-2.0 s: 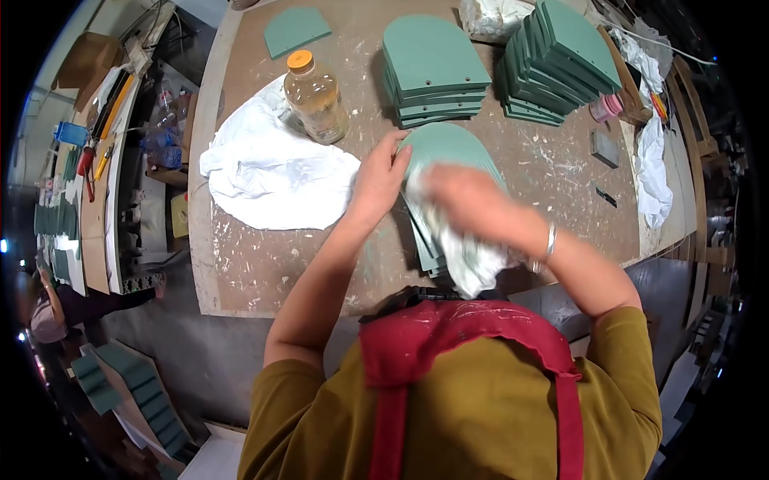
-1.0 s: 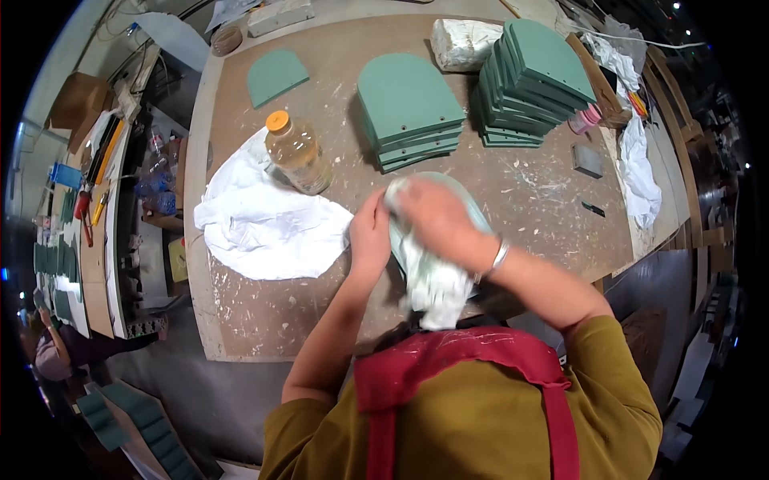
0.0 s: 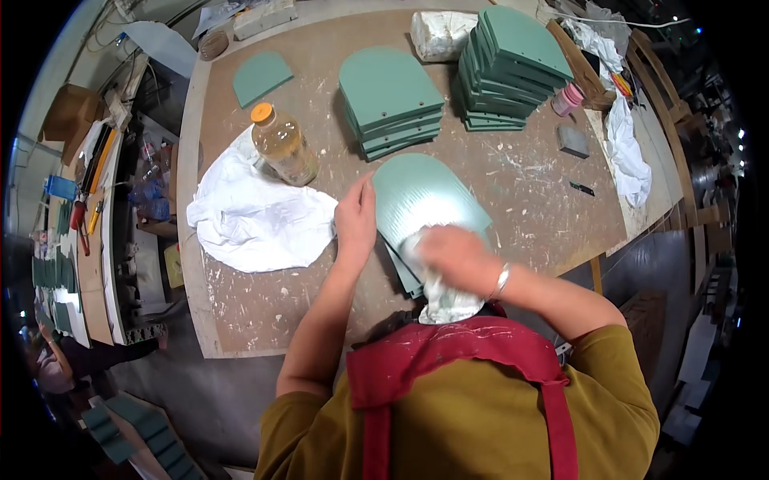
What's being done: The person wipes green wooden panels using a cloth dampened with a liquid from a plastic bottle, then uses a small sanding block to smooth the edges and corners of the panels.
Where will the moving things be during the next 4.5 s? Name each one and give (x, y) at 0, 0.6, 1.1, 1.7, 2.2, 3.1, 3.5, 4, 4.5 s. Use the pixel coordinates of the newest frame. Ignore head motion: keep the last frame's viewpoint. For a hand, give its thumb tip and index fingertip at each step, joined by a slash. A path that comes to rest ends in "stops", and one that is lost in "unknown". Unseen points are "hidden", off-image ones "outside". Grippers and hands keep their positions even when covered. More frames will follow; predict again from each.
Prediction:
stained white wiping rag: (442, 286) (453, 262) (472, 198) (452, 211) (470, 241) (472, 268) (477, 239) (456, 238) (504, 216)
left hand: (369, 186)/(371, 178) (368, 182)/(369, 173) (376, 185)/(379, 173) (401, 177)/(387, 152) (416, 189)/(405, 160) (418, 193)/(404, 162) (417, 189)/(402, 159) (414, 192)/(407, 163) (412, 187)/(403, 154)
right hand: (425, 261)/(423, 255) (465, 265)/(450, 252) (422, 177)/(415, 167) (466, 223)/(451, 212) (473, 257)/(468, 249) (477, 288)/(465, 277) (484, 244)/(472, 231) (457, 248)/(448, 239) (504, 178)/(501, 169)

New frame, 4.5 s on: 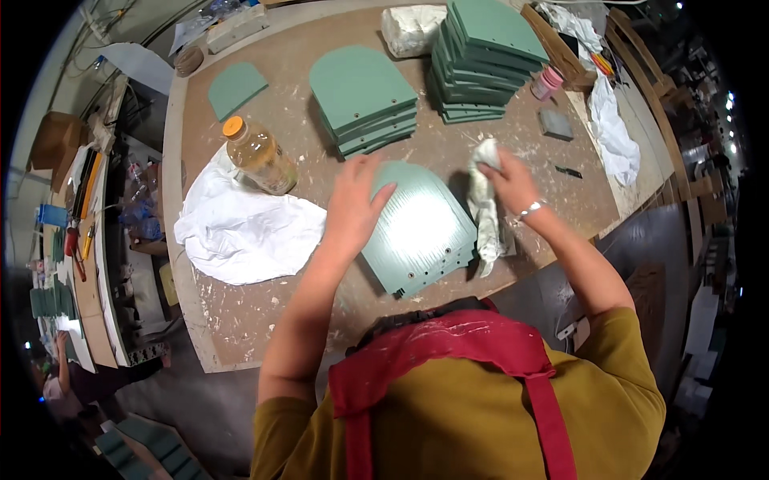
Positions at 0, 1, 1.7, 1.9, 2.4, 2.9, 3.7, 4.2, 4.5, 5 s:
stained white wiping rag: (485, 206) (487, 187) (495, 224) (510, 207) (501, 174) (516, 165) (340, 197) (421, 115) (436, 236) (459, 223)
green arched wooden panel: (412, 224) (396, 214) (336, 87) (347, 85) stops
left hand: (389, 187)/(377, 155) (357, 223)/(340, 200) (284, 77)/(274, 76) (407, 115)/(409, 107) (445, 152)/(472, 148) (477, 213)/(457, 187) (482, 227)/(469, 197) (411, 211)/(395, 189) (393, 186)/(365, 164) (393, 192)/(375, 167)
right hand: (482, 168)/(478, 159) (494, 142)/(489, 135) (507, 201)/(502, 191) (531, 186)/(527, 170) (513, 208)/(503, 180) (539, 153)/(516, 142) (354, 206)/(347, 202) (425, 118)/(417, 105) (458, 244)/(452, 242) (474, 248)/(458, 238)

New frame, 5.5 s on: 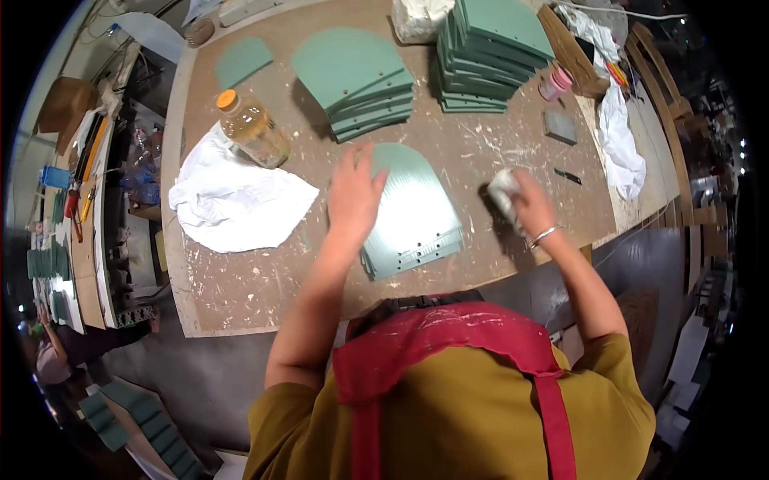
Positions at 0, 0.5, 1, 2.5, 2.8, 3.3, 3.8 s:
stained white wiping rag: (505, 197) (474, 182) (462, 117) (464, 165) (476, 157) (499, 213) (452, 188)
green arched wooden panel: (406, 204) (347, 52) (366, 56) (395, 126) (386, 187) (386, 187) (391, 191)
left hand: (382, 173)/(368, 144) (319, 79)/(301, 77) (381, 68)/(378, 37) (424, 191)/(455, 175) (421, 232)/(444, 204) (436, 221)/(443, 185) (427, 169)/(428, 151)
right hand: (509, 194)/(509, 178) (477, 178)/(476, 167) (465, 114)/(465, 102) (439, 115)/(423, 124) (463, 143)/(468, 140) (495, 197)/(502, 184) (449, 183)/(457, 170)

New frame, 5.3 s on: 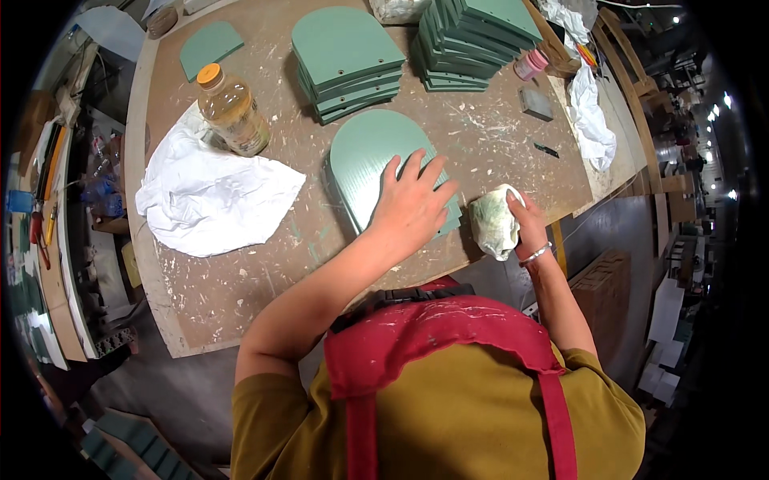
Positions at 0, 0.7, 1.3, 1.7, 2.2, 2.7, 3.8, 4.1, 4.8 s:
stained white wiping rag: (494, 221) (490, 204) (482, 183) (476, 167) (480, 159) stops
large white cloth: (213, 193) (213, 193) (213, 193) (213, 193) (213, 193) (213, 193) (199, 189) (169, 185) (166, 198)
left hand: (439, 210)/(450, 183) (449, 194)/(448, 176) (441, 181)/(434, 175) (376, 172)/(371, 159) (405, 230)/(411, 200) (405, 228)/(411, 198) (271, 216)/(262, 206) (198, 185)/(199, 181) (118, 219)/(119, 212)
right hand: (508, 195)/(499, 192) (502, 179)/(493, 174) (493, 157)/(483, 154) (490, 138)/(478, 134) (458, 207)/(453, 195) (453, 184)/(448, 194) (391, 162)/(382, 159) (313, 147)/(304, 138) (252, 183)/(245, 161)

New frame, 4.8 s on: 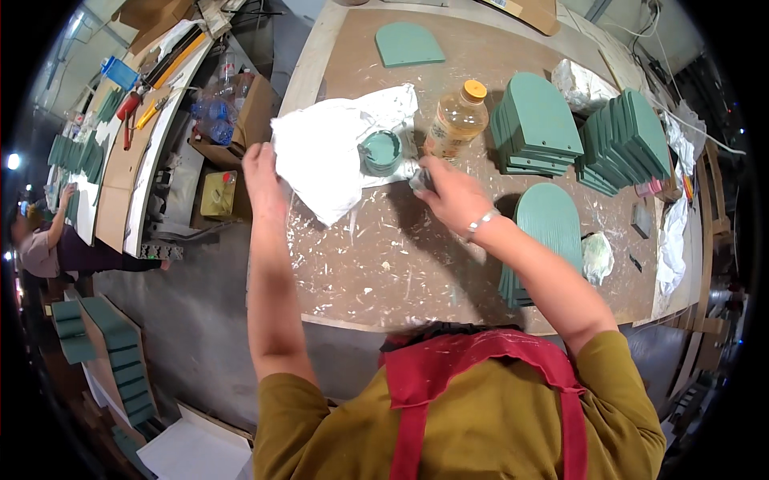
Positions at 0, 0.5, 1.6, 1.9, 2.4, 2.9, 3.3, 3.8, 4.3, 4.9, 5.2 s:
small gray-green sanding block: (421, 181) (484, 206) (590, 255) (593, 282) (592, 269) (591, 294) (591, 293) (590, 287) (618, 269) (575, 248) (473, 294)
left hand: (264, 147)/(263, 142) (372, 148)/(373, 143) (564, 223)/(569, 199) stops
right hand: (430, 191)/(432, 169) (497, 193)/(463, 186) (582, 265)/(586, 243) (588, 293)/(589, 274) (585, 281)/(588, 259) (587, 300)/(586, 280) (588, 301)/(588, 282) (586, 303)/(584, 283) (616, 273)/(614, 256) (584, 241)/(568, 228) (473, 301)/(463, 273)

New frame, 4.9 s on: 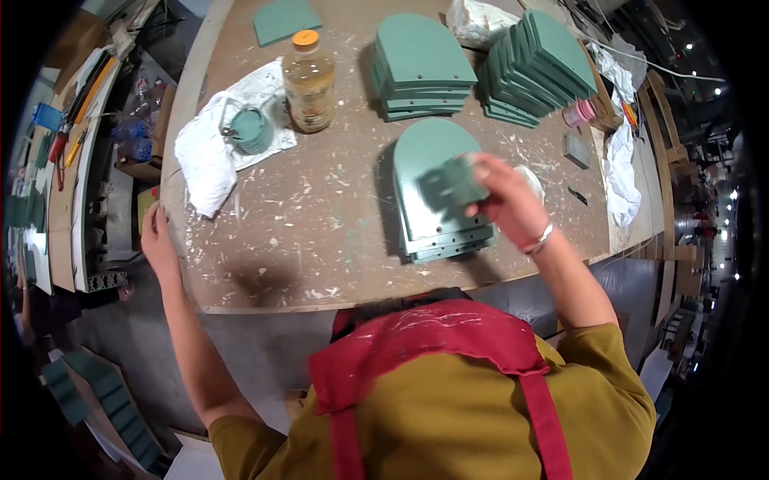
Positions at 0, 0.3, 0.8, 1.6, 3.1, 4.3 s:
small gray-green sanding block: (464, 180) (336, 256) (525, 223) (507, 220) (526, 224) (269, 174)
left hand: (158, 212)/(158, 204) (169, 168)/(177, 170) (430, 179)/(440, 148) (450, 199)/(466, 176) unknown
right hand: (480, 171)/(459, 161) (341, 263)/(329, 234) (524, 237)/(532, 214) (515, 234)/(510, 211) (534, 239)/(531, 214) (267, 180)/(283, 165)

